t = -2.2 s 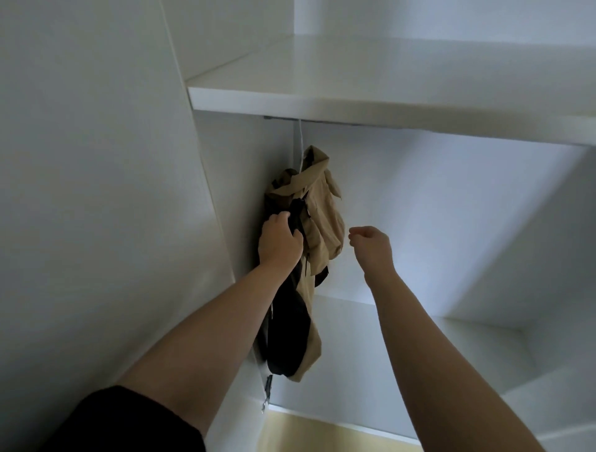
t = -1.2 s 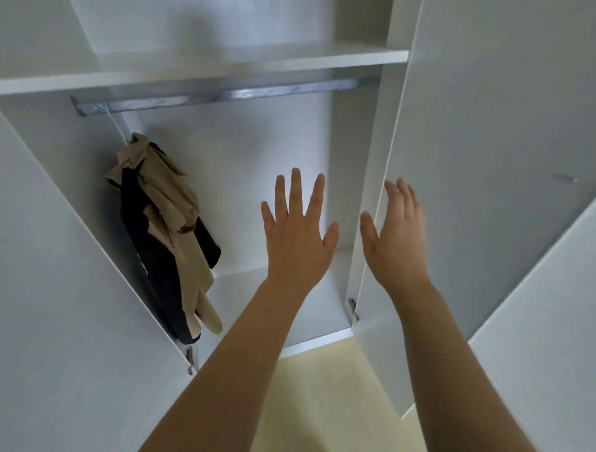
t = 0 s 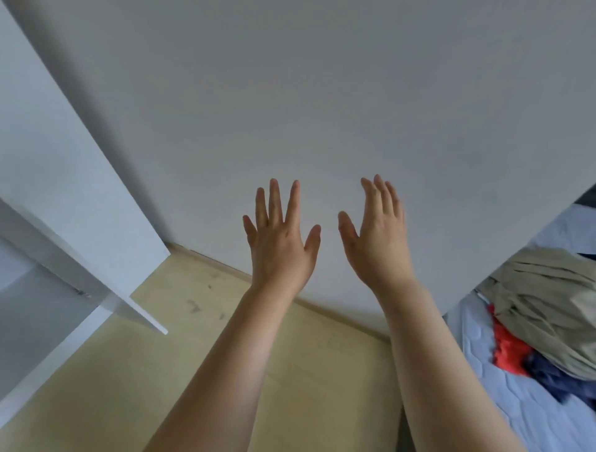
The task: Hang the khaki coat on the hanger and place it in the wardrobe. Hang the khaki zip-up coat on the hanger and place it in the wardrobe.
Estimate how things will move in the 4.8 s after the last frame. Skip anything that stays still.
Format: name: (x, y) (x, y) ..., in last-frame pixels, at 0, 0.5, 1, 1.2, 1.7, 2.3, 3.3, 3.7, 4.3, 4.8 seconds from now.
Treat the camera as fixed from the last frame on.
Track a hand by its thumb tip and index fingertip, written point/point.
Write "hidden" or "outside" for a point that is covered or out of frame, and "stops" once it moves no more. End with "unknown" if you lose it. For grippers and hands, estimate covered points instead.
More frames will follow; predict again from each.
khaki zip-up coat: (554, 306) (554, 306) (554, 306) (554, 306) (554, 306) (554, 306) (569, 318) (518, 350) (500, 377) (489, 375)
left hand: (317, 222)/(293, 179) (384, 203)/(371, 170) (384, 220)/(369, 195) (382, 240)/(368, 217) (383, 297)/(373, 278) (461, 340)/(452, 321) (478, 356)/(471, 346) (455, 334)/(458, 337) (447, 358)/(451, 361) (416, 351)/(411, 343)
right hand: (344, 210)/(366, 178) (407, 199)/(426, 178) (402, 219)/(404, 205) (398, 238)/(397, 223) (394, 298)/(391, 282) (477, 345)/(477, 328) (529, 335)/(529, 334) (510, 330)/(522, 316) (491, 343)/(494, 332) (509, 381)/(512, 382)

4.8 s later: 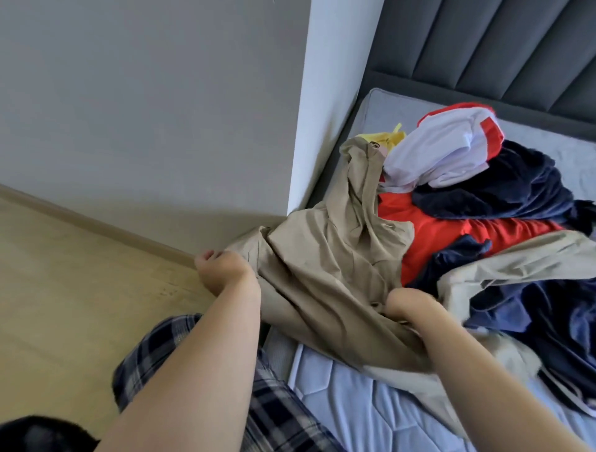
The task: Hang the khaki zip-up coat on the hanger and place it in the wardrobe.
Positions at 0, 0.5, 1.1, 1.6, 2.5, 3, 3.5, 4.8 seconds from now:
khaki zip-up coat: (340, 294) (338, 299) (327, 312) (329, 335) (339, 306) (338, 316) (341, 323) (314, 305)
left hand: (215, 262)/(213, 251) (277, 251)/(271, 244) (289, 257)/(283, 253) (284, 280)/(288, 279) (221, 254)/(220, 253) (279, 250)/(281, 231) (316, 301)/(288, 322) (214, 189)/(213, 196)
right hand: (385, 310)/(392, 313) (335, 301)/(336, 292) (342, 287)/(344, 270) (316, 278)/(309, 286) (417, 177)/(411, 181) (359, 257)/(353, 226) (359, 253)/(348, 245) (280, 190)/(284, 191)

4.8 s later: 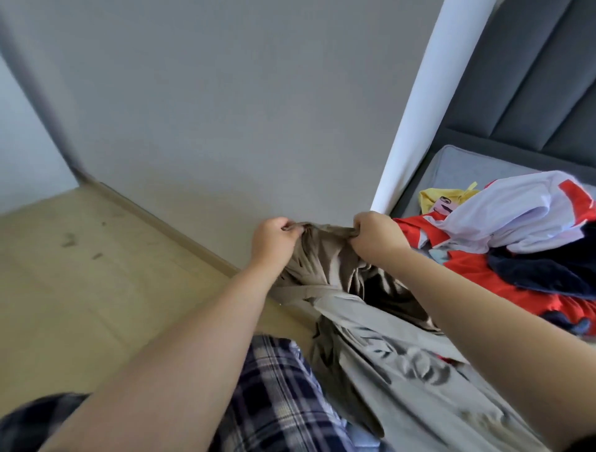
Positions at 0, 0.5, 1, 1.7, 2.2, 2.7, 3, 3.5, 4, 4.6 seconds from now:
khaki zip-up coat: (382, 349) (275, 190) (156, 146) (229, 191) (404, 99) outside (544, 313) (462, 351) (458, 356) (433, 343)
left hand: (300, 225)/(297, 231) outside outside outside unknown
right hand: (356, 234)/(362, 235) outside outside outside unknown

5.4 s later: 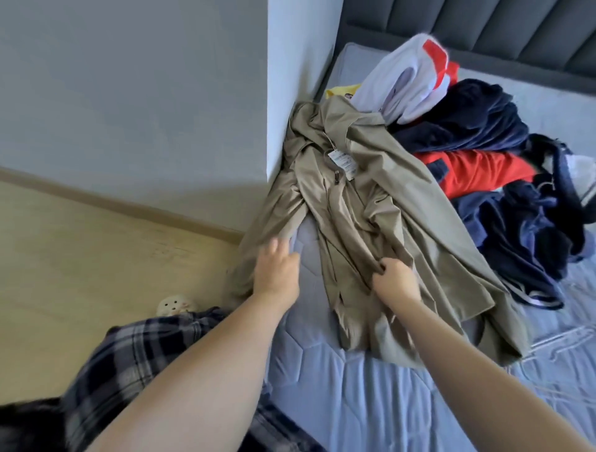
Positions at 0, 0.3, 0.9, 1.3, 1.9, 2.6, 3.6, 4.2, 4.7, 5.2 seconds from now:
khaki zip-up coat: (368, 238) (365, 235) (365, 236) (348, 243) (347, 252) (342, 251) stops
white wire hanger: (554, 349) (554, 349) (554, 349) (554, 349) (554, 349) (554, 349) (590, 352) (456, 160) (358, 181) (329, 234)
left hand: (289, 271)/(292, 258) (351, 304)/(343, 297) (347, 305)/(340, 304) (275, 292)/(274, 299) (343, 312)/(341, 282) (428, 342)/(433, 312) (413, 341)/(412, 310) (350, 280)/(351, 275) (276, 240)/(277, 233) (259, 245)/(252, 236)
right hand: (377, 277)/(377, 276) (404, 285)/(394, 276) (381, 307)/(369, 284) (409, 286)/(406, 276) (426, 287)/(427, 294) (538, 338)/(555, 333) (537, 340)/(548, 343) (463, 239)/(456, 227) (412, 221)/(413, 235) (371, 236)/(377, 224)

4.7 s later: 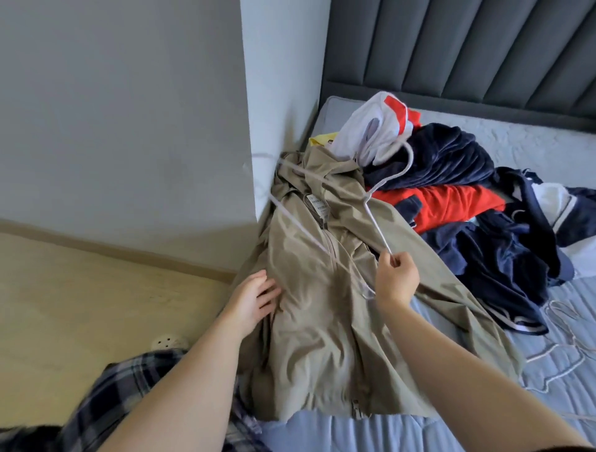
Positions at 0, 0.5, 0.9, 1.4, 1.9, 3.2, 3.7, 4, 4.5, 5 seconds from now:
khaki zip-up coat: (335, 294) (335, 294) (335, 294) (332, 281) (326, 291) (324, 284) (314, 287) (322, 293) (321, 294) (316, 291)
white wire hanger: (340, 219) (314, 266) (300, 264) (346, 240) (398, 233) (343, 233) (323, 213) (290, 221) (298, 221) (296, 214)
left hand: (262, 279)/(264, 272) (248, 285)/(242, 276) (233, 261)/(221, 258) (285, 253)/(277, 246) (261, 308)/(261, 313) (281, 213)/(287, 210) (262, 218)/(254, 231) (254, 226)/(256, 224) (243, 250)/(255, 233) (251, 226)/(233, 236)
right hand: (388, 254)/(390, 268) (354, 270)/(360, 258) (336, 265)/(338, 261) (375, 237)/(380, 220) (420, 245)/(422, 239) (360, 219)/(364, 234) (334, 201)/(347, 220) (304, 211)/(323, 223) (316, 203)/(323, 211) (310, 199)/(314, 205)

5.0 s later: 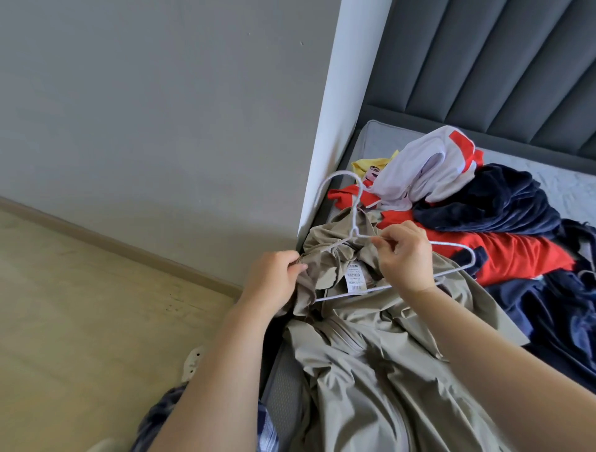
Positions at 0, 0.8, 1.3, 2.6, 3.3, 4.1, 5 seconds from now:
khaki zip-up coat: (372, 349) (348, 321) (367, 337) (359, 328) (80, 15) outside outside
white wire hanger: (359, 256) (303, 240) (308, 259) (307, 211) hidden hidden hidden
left hand: (303, 262)/(286, 273) (268, 247)/(267, 261) (272, 267)/(271, 283) (273, 223)/(269, 241) unknown
right hand: (375, 240)/(381, 249) (324, 282)/(341, 262) (407, 267)/(410, 263) (345, 208)/(337, 219) unknown

